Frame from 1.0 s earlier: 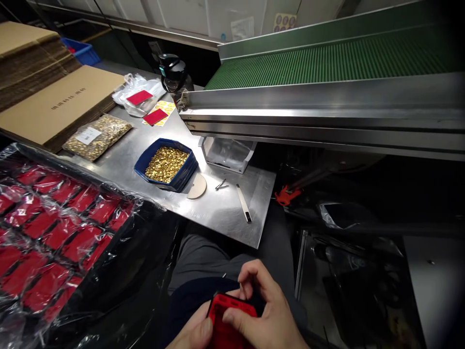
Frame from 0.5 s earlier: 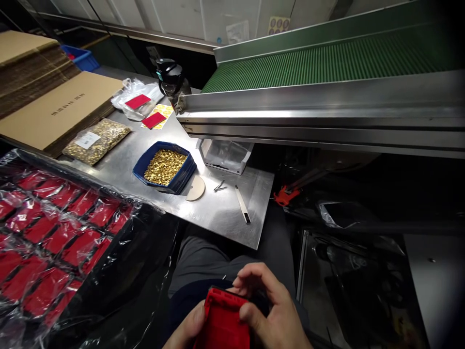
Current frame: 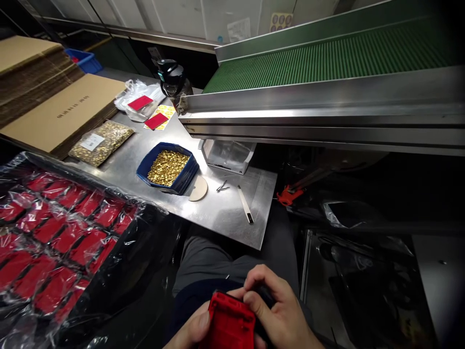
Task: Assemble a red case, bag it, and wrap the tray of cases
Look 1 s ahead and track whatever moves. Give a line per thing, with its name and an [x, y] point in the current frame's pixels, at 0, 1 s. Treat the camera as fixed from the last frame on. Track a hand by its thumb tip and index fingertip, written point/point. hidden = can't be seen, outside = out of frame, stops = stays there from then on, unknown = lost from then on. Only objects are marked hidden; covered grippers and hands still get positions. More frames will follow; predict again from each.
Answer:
right hand: [247, 291]/[245, 294] [270, 304]/[246, 292]

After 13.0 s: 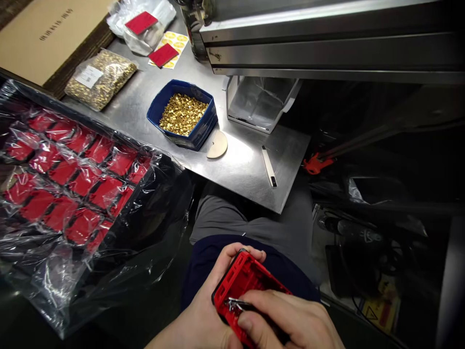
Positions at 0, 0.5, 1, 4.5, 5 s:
red and black case: [248, 294] [244, 300] [244, 299] [245, 273] [227, 252]
metal nail clipper: hidden hidden [246, 296] [281, 206] [281, 154]
left hand: outside/[245, 251] outside/[260, 262] outside/[259, 263] [216, 270]/[238, 242] [208, 235]/[228, 225]

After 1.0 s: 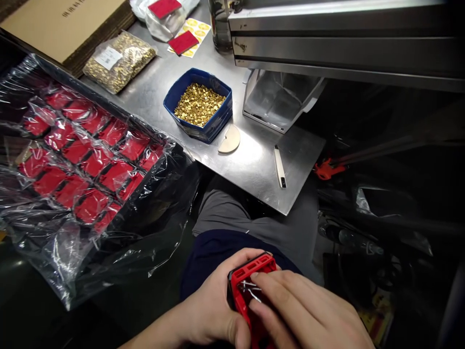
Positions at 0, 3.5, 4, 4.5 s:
red and black case: [252, 294] [253, 269] [233, 246] [231, 223]
metal nail clipper: [252, 291] [288, 207] [294, 155] [287, 152]
left hand: outside/[267, 260] [226, 262]/[246, 238] [217, 227]/[235, 220] [228, 202]/[224, 198]
right hand: [264, 304]/[253, 280] [287, 209]/[289, 209] [297, 156]/[298, 158] [228, 250]/[229, 225]

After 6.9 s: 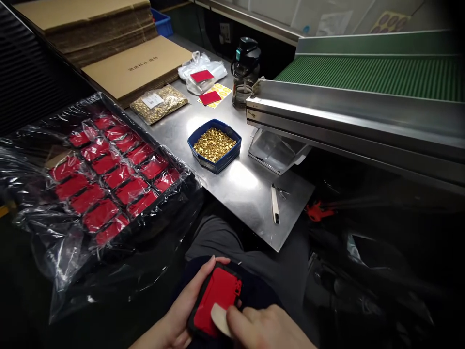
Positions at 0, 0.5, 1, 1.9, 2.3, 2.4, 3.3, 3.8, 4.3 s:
beige half-round pad: [222, 320] [231, 318] [238, 308] [220, 314] [240, 318] [230, 315] [213, 322] [213, 321] [227, 324]
left hand: [213, 257]/[226, 261] [209, 259]/[221, 261] [209, 260]/[221, 262] [215, 260]/[230, 270] unknown
right hand: [238, 324]/[234, 317] [247, 332]/[233, 318] [244, 328]/[233, 317] [246, 343]/[236, 342] [248, 337]/[236, 328] [245, 335]/[236, 329] [239, 344]/[235, 343] [235, 334]/[231, 333] [235, 329]/[230, 327]

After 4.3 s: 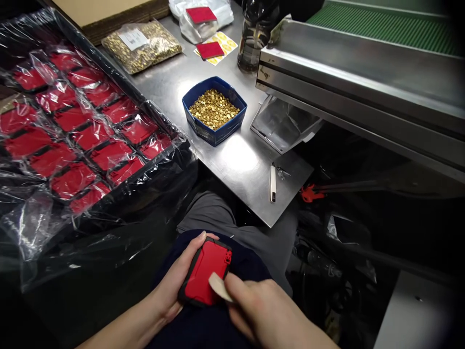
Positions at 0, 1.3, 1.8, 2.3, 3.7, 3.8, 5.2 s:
red and black case: [206, 272] [205, 265] [205, 242] [205, 226] [166, 250] [176, 248] [230, 172]
beige half-round pad: [220, 287] [230, 267] [247, 158] stops
orange air blow gun: [312, 195] [312, 195] [312, 195] [312, 192] [230, 240] [221, 242] [316, 192]
right hand: [229, 292]/[225, 290] [239, 281]/[234, 280] [282, 154]/[281, 146] [332, 197]/[321, 182] [235, 258]/[242, 256] [235, 256]/[244, 254] unknown

